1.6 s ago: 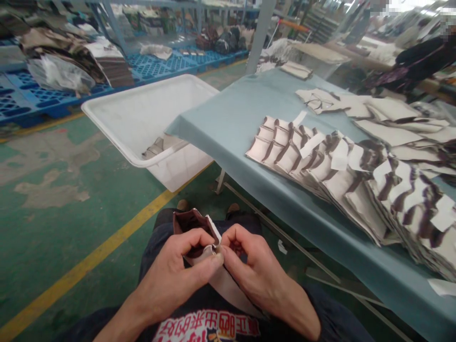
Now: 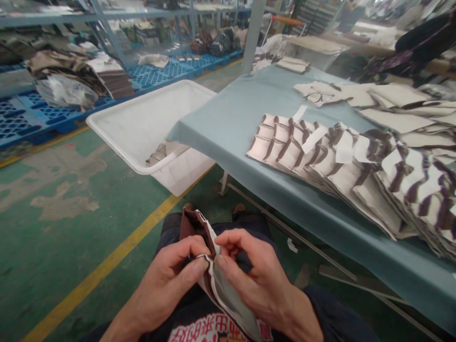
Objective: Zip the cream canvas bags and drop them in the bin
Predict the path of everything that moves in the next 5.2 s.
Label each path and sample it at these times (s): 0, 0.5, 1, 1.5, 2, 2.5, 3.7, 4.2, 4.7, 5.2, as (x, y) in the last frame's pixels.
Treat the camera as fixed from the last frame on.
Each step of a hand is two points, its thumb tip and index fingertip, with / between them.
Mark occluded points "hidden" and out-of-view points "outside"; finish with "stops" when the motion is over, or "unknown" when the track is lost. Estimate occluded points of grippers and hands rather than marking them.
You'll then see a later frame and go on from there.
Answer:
cream canvas bag with brown lining: (216, 271) (215, 272) (215, 277) (213, 284) (201, 267) (199, 256) (218, 243) (204, 252) (206, 235) (216, 297)
left hand: (211, 257)/(205, 278) (208, 260)/(202, 280) (205, 264)/(195, 287) (200, 267)/(191, 281) (192, 249)/(195, 268) (180, 244)/(187, 265) (210, 239)/(211, 259) (206, 234)/(203, 258) (215, 238)/(211, 253) (205, 261)/(197, 277)
right hand: (216, 257)/(211, 253) (212, 261)/(207, 263) (216, 251)/(213, 269) (209, 253)/(217, 261) (208, 275)/(215, 268) (219, 262)/(218, 277) (220, 247)/(228, 251) (213, 248)/(216, 252) (218, 254)/(220, 252) (183, 313)/(194, 234)

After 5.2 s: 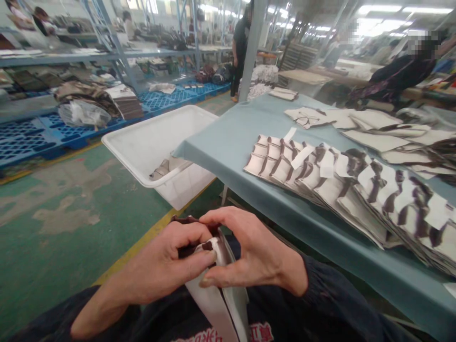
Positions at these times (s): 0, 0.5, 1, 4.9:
cream canvas bag with brown lining: (217, 280) (213, 276) (209, 275) (234, 249)
left hand: (209, 254)/(202, 268) (209, 247)/(202, 259) (197, 241)/(198, 250) unknown
right hand: (193, 285)/(201, 229) (199, 269)/(224, 252) (195, 259)/(217, 251) (249, 248)/(255, 244)

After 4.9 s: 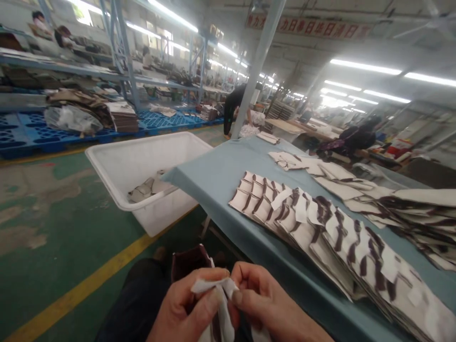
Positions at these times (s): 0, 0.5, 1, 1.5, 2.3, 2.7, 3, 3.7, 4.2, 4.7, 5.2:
cream canvas bag with brown lining: (210, 304) outside outside outside (203, 329) (201, 333) (197, 334) (188, 339) (180, 327) (189, 326) (184, 327)
white fabric strip: (217, 286) (217, 309) (202, 309) (199, 297) (208, 279) (204, 286) (202, 291) (216, 284) (198, 322) (201, 319) (193, 316)
right hand: (226, 304)/(233, 297) (232, 341)/outside outside (203, 303)/(202, 303) (218, 280)/(210, 291) (214, 291)/(202, 292) (214, 296)/(208, 283) (220, 267)/(221, 282) (197, 310)/(199, 330) (202, 311)/(203, 332) (199, 308)/(198, 331)

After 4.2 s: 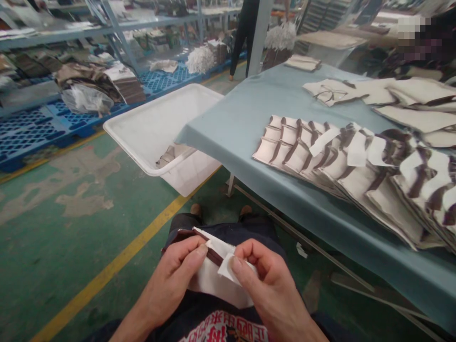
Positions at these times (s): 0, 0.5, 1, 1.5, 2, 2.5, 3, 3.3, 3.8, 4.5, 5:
cream canvas bag with brown lining: (212, 270) (219, 271) (215, 271) (218, 269) (214, 268) (212, 270) (212, 272) (213, 272) (219, 276) stops
white fabric strip: (229, 266) (231, 266) (223, 262) (224, 260) (222, 258) (219, 260) (219, 263) stops
left hand: (210, 245)/(207, 272) (217, 251)/(212, 281) (216, 252)/(213, 282) (216, 250)/(210, 281) (215, 248)/(204, 276) (213, 247)/(201, 273) (214, 250)/(198, 274) (214, 250)/(198, 274) (217, 263)/(217, 279) (212, 262)/(215, 280) (212, 260)/(216, 278)
right hand: (227, 257)/(232, 271) (232, 260)/(235, 275) (228, 256)/(230, 274) (228, 257)/(231, 276) (227, 253)/(231, 273) (224, 256)/(229, 273) (224, 259)/(231, 274) (221, 261)/(230, 270) (221, 263)/(232, 271) (216, 257)/(230, 265) (213, 256)/(229, 266)

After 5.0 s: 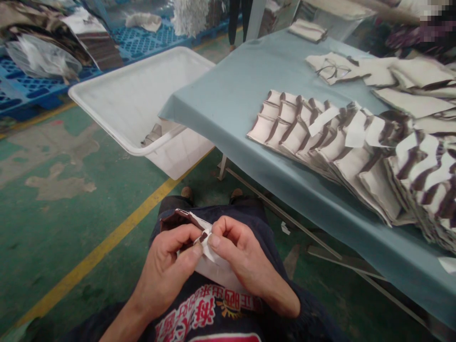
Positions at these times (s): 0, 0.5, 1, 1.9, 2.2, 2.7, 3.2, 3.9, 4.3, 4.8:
cream canvas bag with brown lining: (207, 256) (209, 257) (200, 239) (205, 257) (206, 259) (220, 277) (216, 264) (214, 262) (223, 272) (220, 272)
white fabric strip: (209, 247) (212, 248) (214, 247) (222, 263) (223, 262) (236, 301) (228, 287) (220, 288) (223, 296) (244, 306)
left hand: (201, 243)/(205, 260) (204, 247)/(207, 264) (208, 248)/(209, 269) (196, 231)/(199, 240) (193, 230)/(199, 239) (204, 253)/(212, 272) (207, 240)/(213, 245) (196, 242)/(217, 246) (195, 247)/(218, 253) (209, 239)/(203, 271)
right hand: (201, 239)/(218, 247) (208, 241)/(220, 247) (211, 231)/(207, 233) (222, 267)/(225, 255) (244, 289)/(241, 259) (206, 267)/(213, 226) (216, 244)/(228, 244) (212, 253)/(219, 249) (212, 236)/(220, 250) (221, 260)/(239, 264)

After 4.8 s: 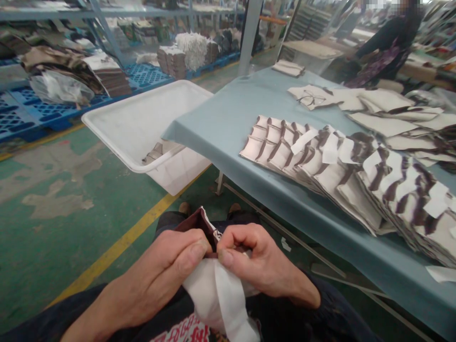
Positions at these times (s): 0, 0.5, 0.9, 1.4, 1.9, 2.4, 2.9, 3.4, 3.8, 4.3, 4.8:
cream canvas bag with brown lining: (212, 274) (199, 274) (200, 276) (201, 275) (212, 269) (210, 268) (214, 270) (215, 273) (214, 271) (203, 275) (198, 281)
white fabric strip: (232, 302) (217, 300) (215, 314) (210, 310) (214, 312) (193, 317) (141, 313) (151, 298) (156, 289) (146, 305) (143, 303)
left hand: (203, 244)/(197, 273) (197, 252)/(195, 269) (208, 254)/(181, 281) (207, 260)/(188, 282) (203, 264)/(186, 292) (187, 267)/(154, 294) (210, 241)/(205, 242) (199, 234)/(215, 249) (206, 237)/(208, 252) (199, 239)/(207, 257) (192, 250)/(202, 265)
right hand: (213, 261)/(229, 267) (208, 260)/(218, 270) (201, 268)/(214, 276) (214, 261)/(218, 276) (215, 268)/(220, 281) (229, 250)/(237, 242) (206, 263)/(236, 252) (207, 257)/(235, 250) (212, 247)/(228, 244) (217, 237)/(218, 238) (212, 250)/(219, 250)

